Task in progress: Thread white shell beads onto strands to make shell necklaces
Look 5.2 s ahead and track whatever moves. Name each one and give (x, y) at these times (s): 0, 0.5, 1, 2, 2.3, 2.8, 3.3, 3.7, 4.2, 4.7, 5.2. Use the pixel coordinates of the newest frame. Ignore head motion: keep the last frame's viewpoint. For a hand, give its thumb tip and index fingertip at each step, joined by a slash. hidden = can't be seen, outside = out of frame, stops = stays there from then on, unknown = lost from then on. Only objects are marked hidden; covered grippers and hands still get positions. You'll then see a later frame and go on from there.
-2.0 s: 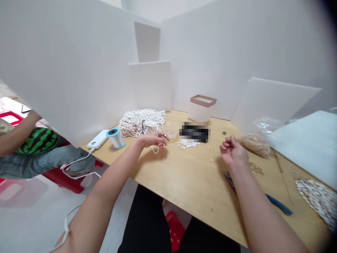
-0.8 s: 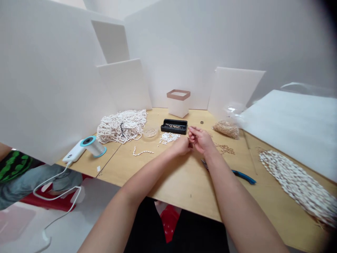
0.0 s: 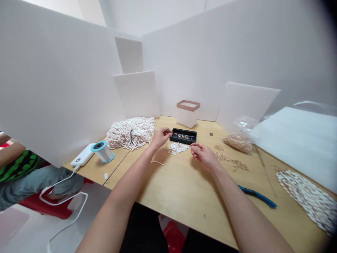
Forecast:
short strand of white shell beads on clear thread: (157, 163) (155, 161) (155, 161) (145, 159) stops
left hand: (172, 134)/(173, 134) (162, 140)/(163, 139) unknown
right hand: (191, 147)/(192, 146) (189, 147)/(189, 146) (188, 147)/(189, 145) (184, 147)/(187, 145) (184, 147)/(185, 147) (184, 147)/(183, 146) (184, 147)/(185, 148) stops

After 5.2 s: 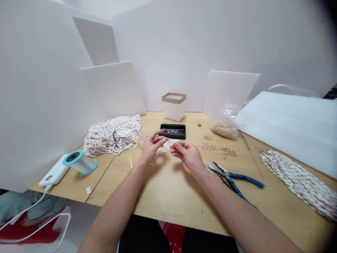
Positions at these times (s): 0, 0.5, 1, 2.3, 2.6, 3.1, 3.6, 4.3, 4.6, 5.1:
left hand: (167, 141)/(164, 131) (168, 149)/(169, 150) (172, 147)/(171, 148) (170, 140)/(171, 141) (170, 141)/(171, 142) (170, 142)/(172, 142) (171, 141)/(172, 142) (172, 142)/(173, 143) (171, 143)/(172, 141) (173, 145)/(172, 143)

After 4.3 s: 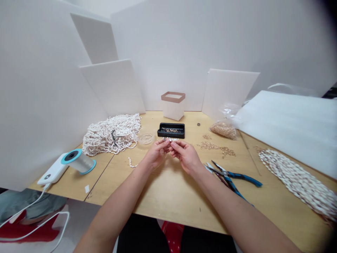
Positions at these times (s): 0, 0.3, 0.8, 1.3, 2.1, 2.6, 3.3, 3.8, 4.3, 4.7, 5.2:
short strand of white shell beads on clear thread: (132, 165) (131, 165) (131, 164) (130, 163) (130, 163) (130, 163) (130, 163) (130, 163) (141, 164) (144, 162) (139, 163)
left hand: (170, 141)/(171, 143) (170, 142)/(171, 140) (171, 144)/(171, 143) (170, 146)/(170, 142) (170, 146)/(170, 145) (170, 146)/(170, 144) (170, 147)/(171, 147) (170, 151)/(173, 150) (168, 149)/(170, 150) (155, 146)/(155, 148) (153, 154)/(150, 157)
right hand: (172, 144)/(171, 145) (172, 144)/(171, 145) (171, 144)/(172, 147) (171, 144)/(171, 146) (170, 146)/(171, 146) (170, 146)/(170, 146) (171, 146)/(173, 143) (170, 149)/(167, 148) (184, 135)/(185, 137) (208, 128)/(214, 132) (202, 128)/(207, 129)

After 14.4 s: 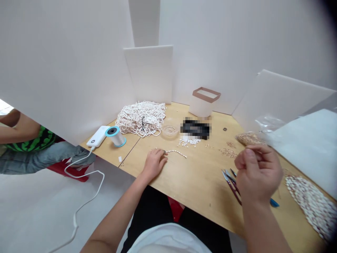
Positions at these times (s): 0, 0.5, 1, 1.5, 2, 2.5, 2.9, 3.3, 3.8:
short strand of white shell beads on clear thread: (174, 151) (172, 151) (163, 152) (170, 150) (163, 148) (163, 147) (162, 146) (164, 147) (176, 152)
left hand: (167, 160)/(167, 158) (164, 151)/(162, 150) (153, 148)/(152, 148) (168, 153)/(167, 152) (160, 148)/(159, 149) (159, 147)/(159, 150) (156, 147)/(156, 149) (155, 148)/(156, 149) (174, 153)/(174, 152)
right hand: (246, 149)/(250, 150) (255, 151)/(261, 152) (245, 145)/(251, 146) (232, 141)/(235, 142) (232, 142)/(234, 143) (237, 139)/(243, 140) (239, 139)/(245, 139) (236, 138)/(242, 139) (235, 135)/(238, 136)

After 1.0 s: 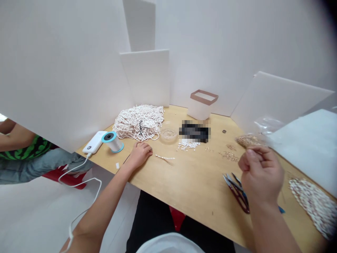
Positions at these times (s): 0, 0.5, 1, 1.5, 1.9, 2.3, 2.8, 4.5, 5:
short strand of white shell beads on clear thread: (162, 157) (169, 155) (162, 153) (162, 152) (161, 151) (163, 152) (175, 157) hidden (165, 149)
left hand: (152, 153)/(151, 153) (167, 157)/(166, 156) (159, 152)/(158, 153) (157, 152)/(158, 154) (155, 151)/(155, 154) (154, 152)/(155, 153) (174, 157)/(173, 156) (172, 131)/(173, 132) (174, 130)/(173, 132)
right hand: (247, 149)/(253, 150) (233, 145)/(236, 146) (233, 146)/(235, 147) (238, 143)/(245, 143) (240, 142)/(247, 143) (237, 141)/(243, 143) (235, 138)/(239, 139) unknown

